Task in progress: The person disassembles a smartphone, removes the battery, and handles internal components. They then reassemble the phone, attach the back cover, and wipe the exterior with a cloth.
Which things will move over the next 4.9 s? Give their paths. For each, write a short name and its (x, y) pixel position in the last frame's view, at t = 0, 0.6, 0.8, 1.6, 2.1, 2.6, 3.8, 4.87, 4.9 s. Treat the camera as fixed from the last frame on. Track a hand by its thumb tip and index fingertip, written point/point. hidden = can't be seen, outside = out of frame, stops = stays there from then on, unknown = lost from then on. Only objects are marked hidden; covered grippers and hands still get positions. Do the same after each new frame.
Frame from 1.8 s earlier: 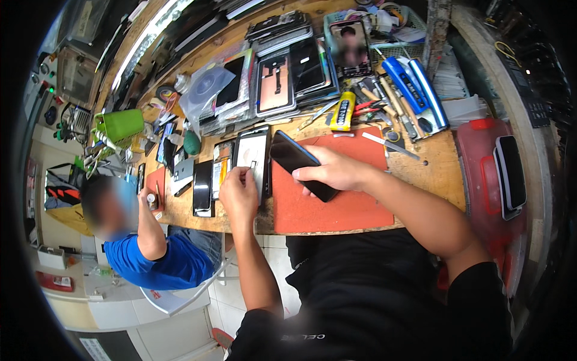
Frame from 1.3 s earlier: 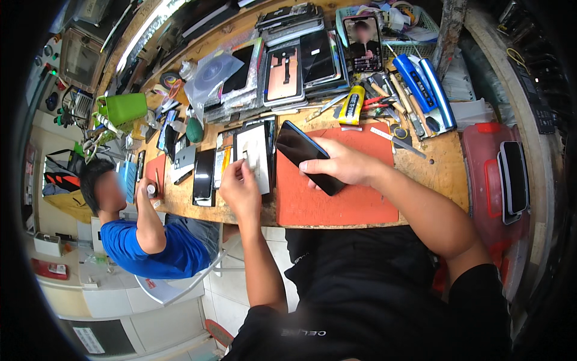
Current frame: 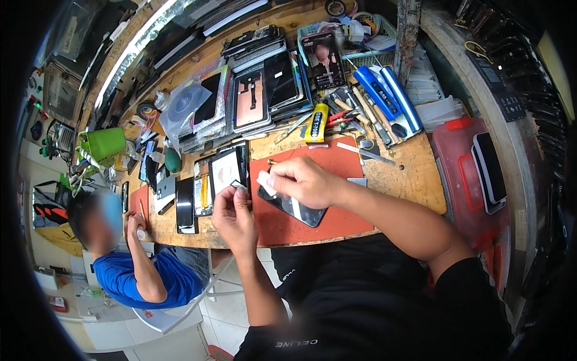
black smartphone: (293, 204) (293, 204) (293, 204) (293, 204) (282, 201) (263, 178) (271, 168) (273, 178) (273, 179)
SIM card tray: (239, 186) (225, 200) (227, 197) (221, 204) (235, 192) (229, 170) (236, 157) (243, 164) (243, 164)
small white paper strip: (266, 182) (302, 172) (294, 197) (309, 148) (314, 153) stops
left hand: (239, 189)/(240, 189) (228, 204)/(227, 204) (230, 201)/(228, 201) (223, 207)/(219, 207) (236, 196)/(233, 195) (231, 173)/(233, 171) (243, 160)/(239, 154) (234, 171)/(247, 157) (225, 174)/(242, 156)
right hand: (266, 183)/(282, 188) (299, 165)/(317, 171) (294, 190)/(312, 192) (308, 156)/(323, 148) (286, 203)/(294, 182) (278, 170)/(267, 153) (278, 171)/(272, 146) (275, 177)/(267, 152) (275, 178)/(266, 152)

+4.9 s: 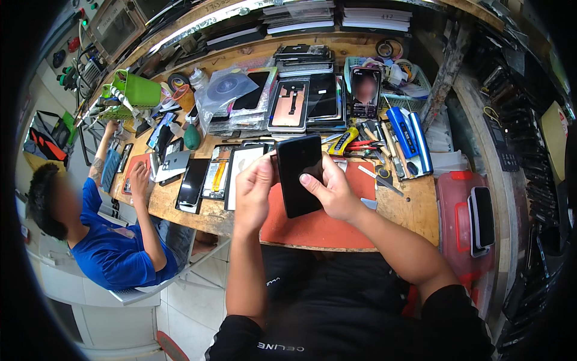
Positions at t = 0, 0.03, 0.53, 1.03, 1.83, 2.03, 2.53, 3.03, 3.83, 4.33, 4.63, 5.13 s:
black smartphone: (300, 176) (300, 176) (300, 188) (304, 213) (297, 201) stops
small white paper strip: (342, 166) (342, 166) (342, 166) (342, 166) (208, 217) (214, 247) hidden hidden hidden hidden hidden hidden
white cleaning cloth: hidden hidden hidden hidden hidden hidden hidden hidden (326, 225) (326, 222) (333, 223) (355, 201)
left hand: (266, 159)/(279, 151) (258, 159)/(275, 149) (267, 160)/(281, 144) (319, 154)/(309, 156) (201, 213)/(212, 217) (208, 245)/(217, 252) (219, 196)/(225, 200) (221, 247)/(225, 252) (322, 215)/(322, 208) (318, 227)/(316, 226) (330, 230)/(328, 228) (296, 234)/(297, 222)
right hand: (301, 176)/(298, 153) (301, 176)/(297, 152) (297, 184)/(289, 161) (305, 193)/(305, 184) (300, 225)/(295, 219) (304, 167)/(309, 180) (408, 116)/(408, 112) (412, 114)/(418, 117) (330, 218)/(331, 209) (331, 219)/(331, 211) (338, 220)/(334, 219) (358, 202)/(357, 198)

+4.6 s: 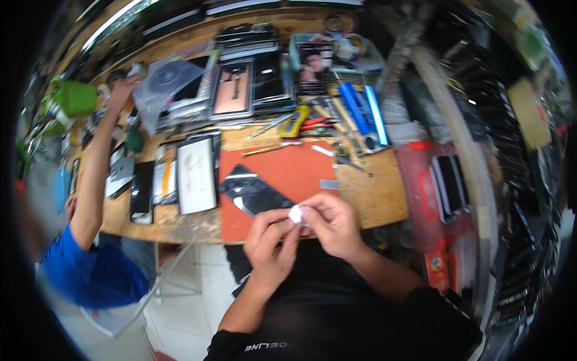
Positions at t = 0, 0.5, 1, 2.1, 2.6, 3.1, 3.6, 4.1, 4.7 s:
white cleaning cloth: (297, 214) (317, 188) (252, 190) (135, 109) (209, 197) (249, 202) (265, 200) (317, 192) (303, 200)
white-backed screen panel: (196, 175) (196, 175) (196, 175) (196, 175) (196, 175) (196, 175) (196, 175) (209, 168) hidden
left hand: (295, 222)/(293, 221) (260, 232)/(259, 219) (226, 204)/(176, 189) (216, 202)/(186, 194) (206, 208)/(198, 199) (247, 209)/(242, 203) (269, 216)/(252, 208) (228, 212)/(182, 198) (442, 246)/(443, 211)
right hand: (302, 211)/(297, 209) (320, 189)/(318, 184) (253, 191)/(249, 184) (139, 106)/(138, 100) (211, 191)/(214, 189) (252, 199)/(249, 195) (263, 201)/(267, 201) (308, 198)/(314, 198) (298, 207)/(313, 203)

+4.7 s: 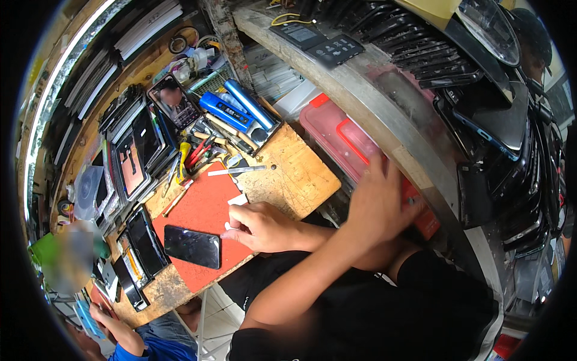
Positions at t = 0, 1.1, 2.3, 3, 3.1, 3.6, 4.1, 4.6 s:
white cleaning cloth: (228, 227) (235, 207) (244, 216) (236, 212) (214, 210) (92, 240) (97, 231) (90, 230)
clear solvent dispenser bottle: hidden hidden (98, 220) (105, 247) stops
right hand: (227, 236)/(239, 224) (233, 210)/(239, 208) (241, 221)/(251, 220) (234, 213)/(234, 211) (213, 212)/(213, 210) (91, 238)/(90, 233) (95, 230)/(95, 225) (89, 231)/(89, 227)

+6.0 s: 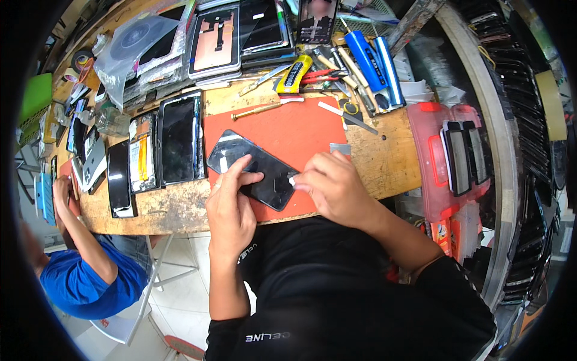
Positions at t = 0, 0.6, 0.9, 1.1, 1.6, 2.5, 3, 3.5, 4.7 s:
black smartphone: (254, 169) (254, 168) (251, 164) (254, 168) (268, 197) (272, 191) (274, 195) (253, 173) (254, 168)
white cleaning cloth: (293, 180) (273, 210) (272, 207) (271, 205) (208, 160) hidden hidden (231, 131) (292, 168)
left hand: (234, 191)/(247, 155) (235, 192)/(246, 155) (228, 184)/(232, 149) (224, 182)/(223, 153) (201, 203)/(203, 207) (258, 207)/(261, 197) (254, 209)/(259, 202) (255, 207)/(257, 199) (245, 204)/(253, 192)
right hand: (303, 192)/(302, 188) (287, 218)/(291, 217) (264, 210)/(270, 209) (277, 215)/(284, 215) (212, 161)/(214, 158) (222, 149)/(224, 145) (218, 156)/(218, 152) (228, 124)/(238, 122) (296, 174)/(304, 172)

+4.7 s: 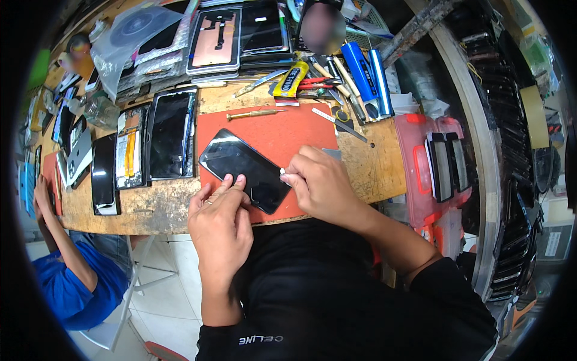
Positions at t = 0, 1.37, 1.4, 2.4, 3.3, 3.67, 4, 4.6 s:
white cleaning cloth: (283, 171) (261, 171) (252, 163) (262, 168) (264, 211) (269, 185) (209, 139) (227, 166)
left hand: (235, 205)/(243, 194) (237, 211)/(243, 204) (237, 211)/(242, 203) (242, 210)/(246, 197) (240, 201)/(246, 183) (243, 212)/(246, 209) (242, 211)/(245, 210) (199, 204)/(206, 202)
right hand: (287, 177)/(294, 176) (267, 175)/(272, 172) (259, 169)/(265, 165) (267, 173)/(274, 168) (276, 217)/(278, 217) (273, 188)/(280, 185) (213, 143)/(219, 137) (235, 167)/(242, 163)

